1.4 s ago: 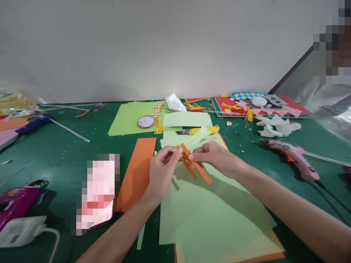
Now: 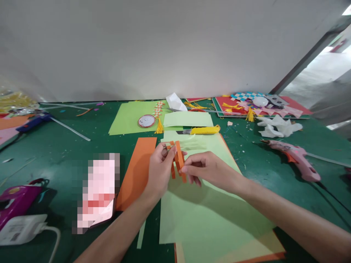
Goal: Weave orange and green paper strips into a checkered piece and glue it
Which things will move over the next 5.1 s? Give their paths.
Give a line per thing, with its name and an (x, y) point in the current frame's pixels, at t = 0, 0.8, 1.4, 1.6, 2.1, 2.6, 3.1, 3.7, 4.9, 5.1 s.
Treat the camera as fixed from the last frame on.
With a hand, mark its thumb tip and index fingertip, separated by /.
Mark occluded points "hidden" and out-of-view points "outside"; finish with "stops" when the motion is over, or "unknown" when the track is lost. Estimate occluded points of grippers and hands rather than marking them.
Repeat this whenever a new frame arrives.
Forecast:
woven orange and green paper strips: (177, 154) (187, 154) (189, 156) (190, 156) (189, 155) stops
left hand: (177, 146)/(177, 149) (186, 151)/(188, 156) (189, 153)/(190, 159) (189, 153)/(190, 158) (187, 152)/(188, 159) (187, 152)/(185, 160) (190, 155)/(188, 157) (189, 153)/(188, 155) stops
right hand: (183, 169)/(190, 180) (206, 141)/(207, 149) (205, 139)/(207, 146) (206, 140)/(209, 148) (205, 143)/(208, 150) (205, 145)/(206, 151) (201, 146)/(205, 152) (200, 151)/(200, 155) (202, 154)/(209, 161) (201, 156)/(206, 163)

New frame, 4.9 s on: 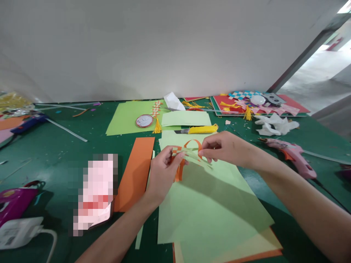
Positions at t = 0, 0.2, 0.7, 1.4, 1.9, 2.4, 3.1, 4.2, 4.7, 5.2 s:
woven orange and green paper strips: (184, 154) (185, 154) (183, 153) (178, 147) (177, 146) (177, 147) (171, 149) (175, 149) stops
left hand: (184, 153)/(183, 155) (185, 152)/(184, 156) (184, 151)/(181, 156) (176, 145)/(174, 147) (177, 145)/(176, 144) (176, 144)/(175, 143) (173, 145)/(171, 145) (175, 145)/(175, 145) stops
right hand: (199, 153)/(207, 160) (198, 155)/(203, 162) (200, 153)/(201, 157) (190, 152)/(196, 156) (191, 148)/(189, 150) (186, 153)/(187, 156) (181, 165)/(186, 172) (184, 153)/(186, 167) (188, 159)/(194, 174) (185, 164)/(192, 179)

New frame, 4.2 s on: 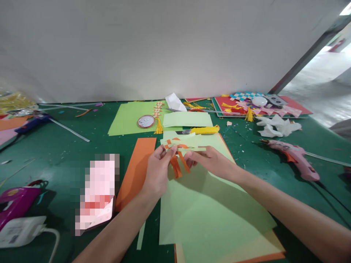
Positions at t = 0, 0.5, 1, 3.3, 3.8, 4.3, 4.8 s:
woven orange and green paper strips: (177, 150) (177, 151) (176, 151) (179, 152) (184, 156) stops
left hand: (177, 146)/(177, 146) (178, 147)/(176, 147) (179, 146)/(179, 146) (181, 148)/(180, 148) (186, 151)/(188, 153) (190, 154)/(190, 155) (188, 152)/(189, 155)
right hand: (186, 154)/(188, 168) (190, 160)/(195, 175) (187, 165)/(194, 179) unknown

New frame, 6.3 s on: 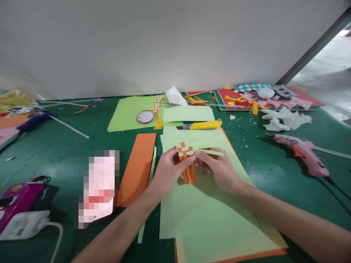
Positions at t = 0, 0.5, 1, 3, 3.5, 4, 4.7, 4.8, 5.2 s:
left hand: (196, 156)/(194, 150) (198, 158)/(195, 152) (196, 156)/(196, 153) (194, 153)/(192, 159) (192, 152)/(192, 159) (192, 152)/(192, 159) (192, 153)/(192, 158) (192, 153)/(193, 158) (194, 152)/(195, 158)
right hand: (195, 151)/(198, 157) (195, 155)/(191, 157) (196, 153)/(191, 155) unknown

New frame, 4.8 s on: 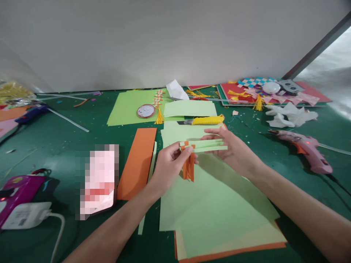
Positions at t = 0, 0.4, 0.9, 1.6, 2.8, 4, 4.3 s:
right hand: (221, 126)/(206, 132) (211, 143)/(200, 143) (206, 146)/(205, 153) (207, 143)/(207, 149) (207, 144)/(210, 152) (207, 143)/(207, 149) (207, 143)/(206, 146)

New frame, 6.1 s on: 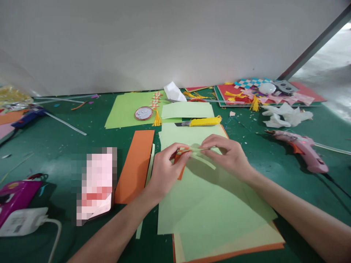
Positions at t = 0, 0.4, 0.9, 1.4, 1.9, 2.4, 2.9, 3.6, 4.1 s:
woven orange and green paper strips: (187, 154) (192, 162) (191, 162) (192, 164) (192, 163) (193, 161) (188, 157) stops
left hand: (190, 152)/(190, 153) (181, 162)/(198, 161) (187, 161)/(196, 160) (190, 163)/(199, 163) (191, 162)/(197, 161) (192, 163)/(201, 159) (193, 159)/(195, 159) (191, 152)/(187, 166) (199, 159)/(191, 167)
right hand: (203, 151)/(201, 152) (211, 151)/(203, 148) (207, 157)/(203, 159) (205, 160)/(202, 163) (205, 161)/(202, 163) (204, 158)/(202, 162) (201, 158)/(200, 159) (204, 151)/(208, 161) (200, 154)/(200, 159)

